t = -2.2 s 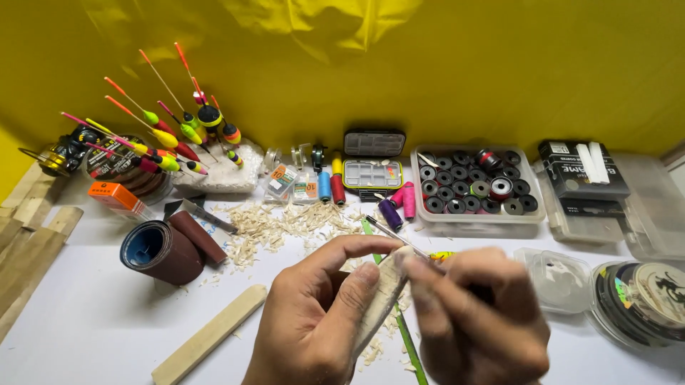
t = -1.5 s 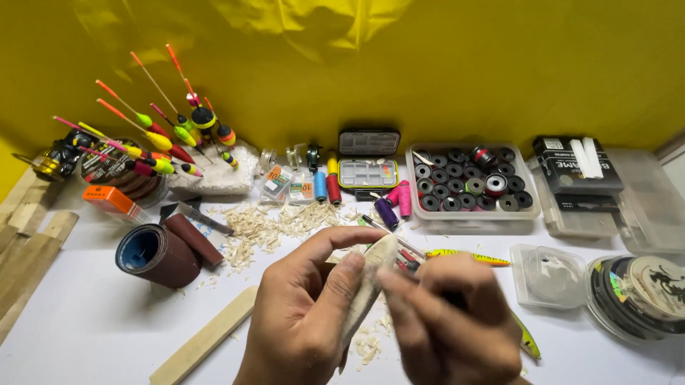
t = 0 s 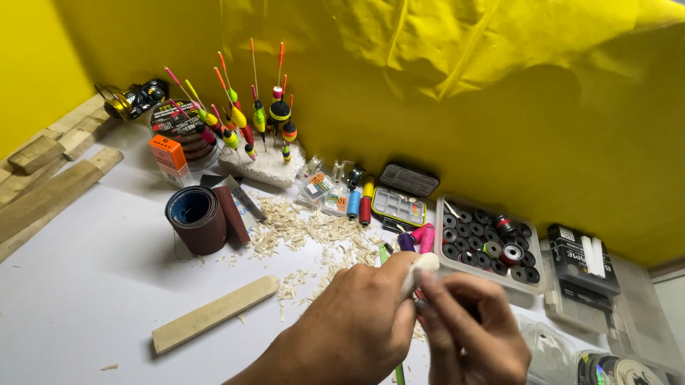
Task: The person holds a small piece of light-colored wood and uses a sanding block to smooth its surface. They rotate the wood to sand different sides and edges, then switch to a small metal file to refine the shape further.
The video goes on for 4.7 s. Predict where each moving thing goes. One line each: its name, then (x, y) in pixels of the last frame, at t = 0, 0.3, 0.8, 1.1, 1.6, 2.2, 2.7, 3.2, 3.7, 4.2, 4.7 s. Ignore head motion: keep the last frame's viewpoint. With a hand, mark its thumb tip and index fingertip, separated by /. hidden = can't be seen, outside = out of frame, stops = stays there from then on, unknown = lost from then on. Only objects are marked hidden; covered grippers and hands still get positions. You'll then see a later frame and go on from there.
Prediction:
small carved light wood piece: (417, 271) (415, 270) (413, 271) (403, 282) stops
small folded piece of sandpaper: (415, 281) (409, 279) (406, 278) (420, 265) (419, 266) (430, 262) (434, 258) (428, 259) stops
left hand: (405, 305)/(412, 279) (400, 301)/(415, 268) (397, 302)/(411, 277) (394, 303)/(398, 295) (393, 301)/(398, 291) (395, 304)/(401, 293) (393, 303)/(401, 291) (391, 304)/(394, 293) (392, 307)/(402, 286) (387, 303)/(391, 293) (391, 302)/(394, 297)
right hand: (426, 294)/(425, 273) (420, 294)/(418, 271) (418, 293)/(416, 273) (435, 286)/(431, 263) (436, 290)/(430, 262) (441, 284)/(439, 257) (447, 279)/(441, 251) (441, 281)/(438, 254) stops

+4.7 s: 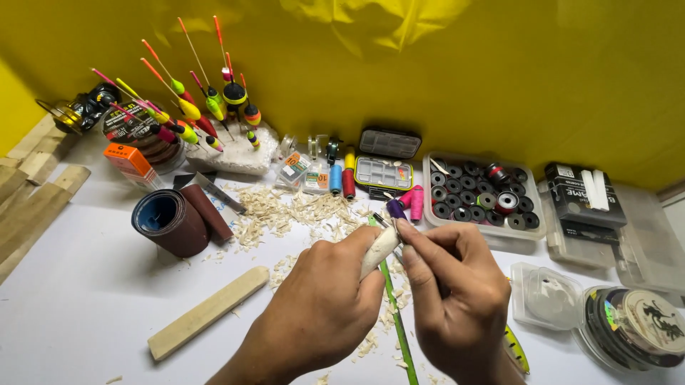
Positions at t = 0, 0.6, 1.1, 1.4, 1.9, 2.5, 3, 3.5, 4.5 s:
small carved light wood piece: (377, 252) (379, 243) (379, 255) (378, 253) (376, 252) (378, 247) (373, 255) (374, 251) (399, 258)
small folded piece of sandpaper: (397, 231) (373, 249) (405, 235) (395, 233) (395, 231) (376, 253) (391, 241) (379, 251) (411, 246)
left hand: (368, 277)/(372, 270) (369, 270)/(371, 271) (365, 282)/(375, 271) (367, 283)/(369, 272) (367, 278)/(367, 269) (365, 275)/(370, 270) (363, 278)/(364, 272) (365, 276)/(376, 268) (394, 288)/(401, 233)
right hand: (413, 250)/(404, 220) (393, 274)/(386, 242) (420, 255)/(418, 228) (410, 254)/(407, 225) (411, 250)/(406, 223) (393, 277)/(388, 246) (410, 265)/(405, 236) (392, 275)/(392, 246) (429, 262)/(418, 239)

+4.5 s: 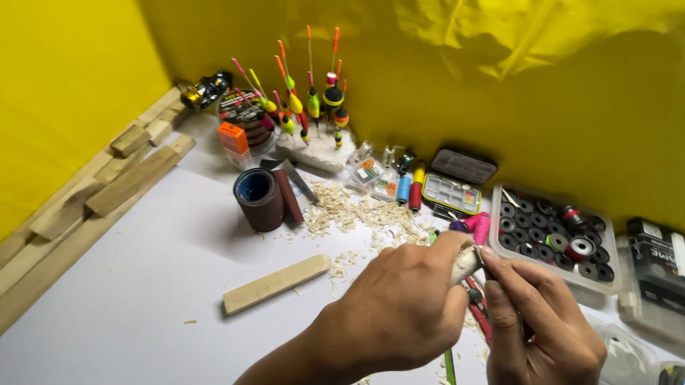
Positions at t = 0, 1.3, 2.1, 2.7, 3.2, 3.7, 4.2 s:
small carved light wood piece: (462, 265) (428, 269) (431, 272) (424, 256) (425, 259) (431, 268) (428, 266)
small folded piece of sandpaper: (478, 256) (456, 253) (465, 255) (456, 255) (453, 256) (460, 253) (459, 252)
left hand: (456, 292)/(465, 243) (438, 285)/(420, 273) (438, 283)/(426, 273) (437, 268)/(430, 250) (433, 273)/(426, 254) (439, 279)/(425, 268) (440, 278)/(425, 270)
right hand: (496, 274)/(487, 250) (469, 275)/(467, 241) (471, 278)/(471, 243) (462, 279)/(462, 238) (461, 279)/(459, 243) (468, 275)/(465, 240) (470, 274)/(467, 237)

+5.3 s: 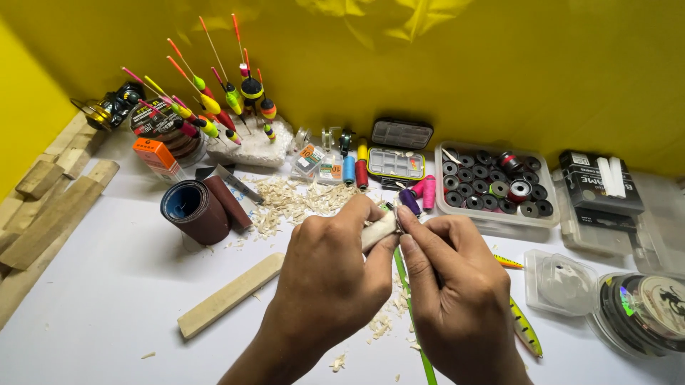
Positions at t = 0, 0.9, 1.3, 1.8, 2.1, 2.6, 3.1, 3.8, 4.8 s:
small carved light wood piece: (375, 232) (377, 229) (380, 233) (383, 237) (384, 236) (389, 238) (383, 235) (381, 234) (391, 245)
left hand: (389, 240)/(380, 218) (392, 237)/(382, 223) (393, 241)/(386, 230) (396, 245)/(386, 237) (396, 247)/(383, 239) (400, 251)/(385, 240) (395, 246)/(383, 237) (396, 242)/(385, 228) (401, 255)/(388, 245)
right hand: (411, 242)/(404, 204) (414, 234)/(408, 201) (414, 234)/(409, 199) (420, 232)/(411, 199) stops

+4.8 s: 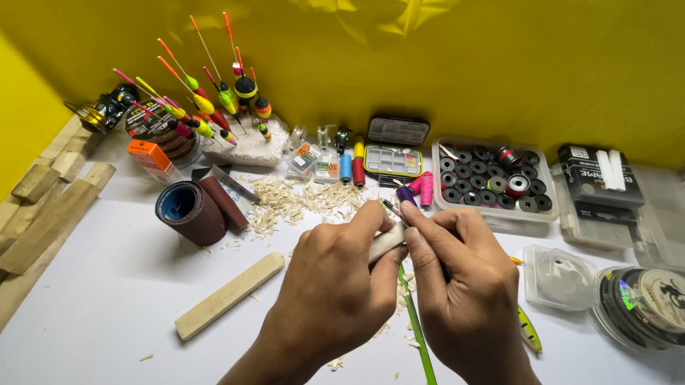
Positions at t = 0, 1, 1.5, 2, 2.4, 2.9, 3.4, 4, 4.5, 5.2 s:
small carved light wood piece: (384, 243) (376, 219) (394, 238) (380, 240) (373, 227) (384, 226) (386, 221) (392, 226) (388, 221) (394, 228)
small folded piece of sandpaper: (402, 217) (449, 211) (447, 225) (446, 239) (447, 218) (414, 210) (400, 216) (408, 215) (398, 223) (412, 209)
left hand: (395, 253)/(381, 243) (395, 229)/(378, 219) (394, 255)/(401, 229) (400, 259)/(392, 246) (401, 238)/(393, 231) (390, 236)/(382, 235) (385, 236)/(379, 232) (390, 243)/(382, 241) (393, 238)/(384, 215) (395, 242)/(389, 240)
right hand: (416, 234)/(408, 200) (468, 217)/(456, 170) (401, 246)/(400, 220) (460, 211)/(413, 200) (456, 233)/(458, 214) (428, 231)/(421, 196) (411, 241)/(405, 201) (422, 236)/(413, 197) (406, 246)/(400, 209) (422, 226)/(413, 194)

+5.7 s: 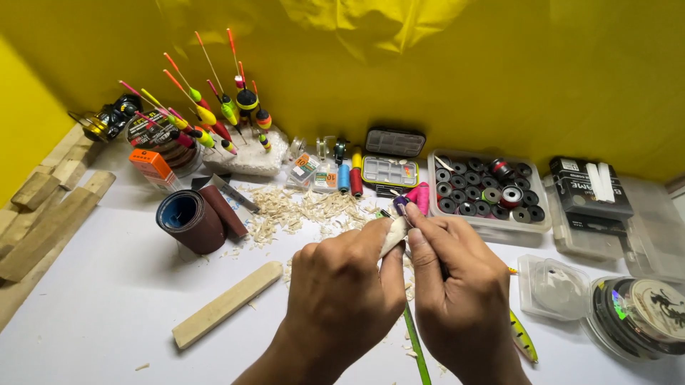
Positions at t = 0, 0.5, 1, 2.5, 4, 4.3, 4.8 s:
small carved light wood piece: (393, 236) (389, 236) (386, 233) (377, 253) (412, 244) (380, 253) (376, 243)
small folded piece of sandpaper: (408, 218) (406, 218) (403, 218) (414, 243) (460, 217) (412, 223) (414, 214)
left hand: (393, 250)/(389, 248) (391, 247)/(388, 247) (388, 247)/(383, 240) (386, 285)/(375, 239) (381, 271)/(362, 247) (380, 266)/(379, 241) (371, 260)/(372, 241)
right hand: (417, 235)/(408, 205) (417, 234)/(405, 205) (414, 237)/(403, 206) (388, 256)/(399, 229) (425, 237)/(443, 206) (389, 242)/(399, 220) (377, 237)/(398, 197)

